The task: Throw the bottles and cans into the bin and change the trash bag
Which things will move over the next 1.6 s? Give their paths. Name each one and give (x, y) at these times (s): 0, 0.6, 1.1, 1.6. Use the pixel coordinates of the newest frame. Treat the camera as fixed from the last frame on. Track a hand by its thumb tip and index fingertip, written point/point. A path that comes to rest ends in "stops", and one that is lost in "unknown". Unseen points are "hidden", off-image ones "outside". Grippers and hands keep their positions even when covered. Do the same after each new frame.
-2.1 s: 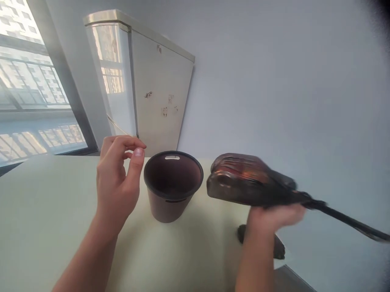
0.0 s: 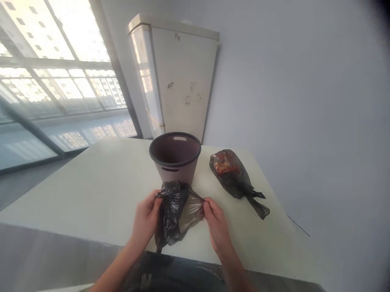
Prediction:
new black trash bag: (177, 213) (162, 215) (145, 236) (155, 269)
left hand: (165, 197)/(169, 200) (109, 208)/(115, 204) (157, 253)/(160, 236) (132, 240)/(138, 238)
right hand: (203, 204)/(198, 210) (220, 206)/(216, 205) (181, 245)/(182, 237) (219, 265)/(213, 244)

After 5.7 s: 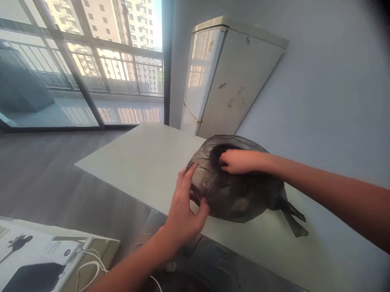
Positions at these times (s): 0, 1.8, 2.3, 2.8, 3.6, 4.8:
left hand: (202, 200)/(198, 165) (199, 188)/(193, 166) (199, 202)/(199, 179) (196, 195)/(199, 185) (193, 189)/(196, 185) unknown
right hand: (223, 157)/(230, 164) (272, 167)/(273, 162) unknown

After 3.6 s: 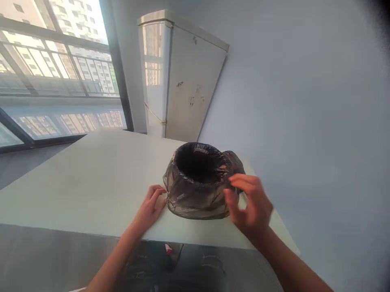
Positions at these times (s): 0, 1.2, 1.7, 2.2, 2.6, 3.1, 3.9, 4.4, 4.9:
purple waste bin: (197, 178) hidden (233, 156) stops
used black trash bag: (235, 166) hidden hidden (209, 219) (172, 163) (169, 155) (171, 157) stops
new black trash bag: (197, 183) hidden (238, 157) stops

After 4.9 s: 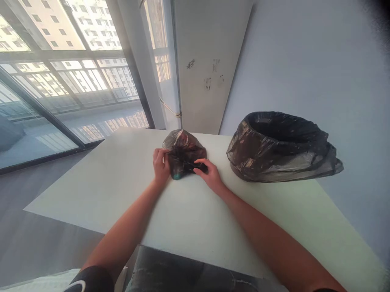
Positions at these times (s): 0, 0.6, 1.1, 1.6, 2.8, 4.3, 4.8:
used black trash bag: (184, 152) (184, 156) (180, 161) (177, 163) (180, 165) (176, 164) (173, 170)
clear bottle with teal cap: hidden hidden hidden hidden (184, 165) (107, 133) (123, 144)
left hand: (166, 154)/(169, 154) (171, 153)/(169, 153) (147, 145)/(148, 147) (147, 148)/(144, 145) unknown
right hand: (196, 168)/(194, 164) (204, 173)/(198, 163) (191, 175)/(192, 174) (198, 171)/(195, 166) (209, 172)/(204, 159) (186, 178)/(187, 179) (182, 199)/(185, 203)

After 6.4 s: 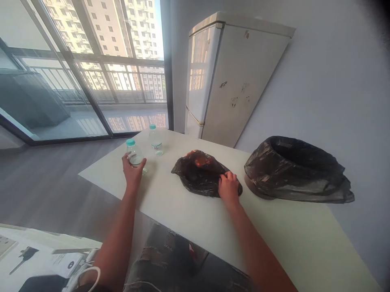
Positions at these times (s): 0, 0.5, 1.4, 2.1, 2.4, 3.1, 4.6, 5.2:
used black trash bag: (204, 174) (204, 175) (210, 177) (203, 178) (205, 182) (221, 191) stops
orange soda can: hidden hidden (206, 172) (222, 177) (209, 154) (173, 152) stops
orange soda can: hidden hidden hidden hidden hidden hidden (224, 176) (194, 174)
left hand: (145, 159)/(131, 152) (152, 159)/(147, 155) (205, 156)/(205, 162) (212, 171)/(217, 158) (213, 168)/(211, 152) (180, 153)/(170, 149) (200, 155)/(202, 151) (196, 183)/(191, 169)
right hand: (222, 179)/(218, 179) (210, 184)/(201, 184) (209, 179)/(211, 169) (223, 176)/(232, 170) (225, 174)/(223, 166) (221, 179)/(220, 180) (229, 178)/(220, 170) (213, 187)/(213, 168)

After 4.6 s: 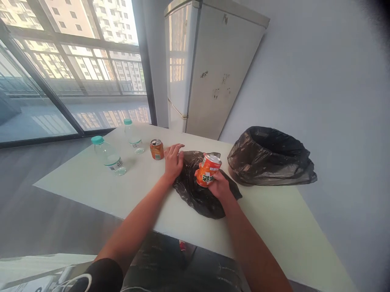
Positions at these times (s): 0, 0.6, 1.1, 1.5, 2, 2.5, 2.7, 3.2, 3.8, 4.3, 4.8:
used black trash bag: (204, 188) (204, 188) (204, 187) (205, 186) (203, 185) (214, 186) (213, 188) (218, 201) (214, 205) (197, 191) (190, 187)
orange soda can: (208, 170) (178, 171) (141, 169) stops
left hand: (182, 151)/(185, 146) (180, 181)/(175, 166) (150, 174)/(136, 166) (177, 188)/(180, 184) (168, 188)/(172, 180) (173, 190)/(176, 190) (173, 189)/(175, 189) (195, 212)/(193, 210) (190, 212)/(209, 235) (196, 176)/(196, 182) (186, 152)/(173, 147)
right hand: (213, 172)/(204, 165) (197, 183)/(197, 164) (200, 170)/(200, 174) (199, 175)/(197, 176) (220, 171)/(215, 167) (175, 195)/(177, 200) (177, 193)/(178, 197) (197, 215)/(191, 200) (202, 217)/(193, 205) (194, 247)/(175, 237) (222, 227)/(217, 217)

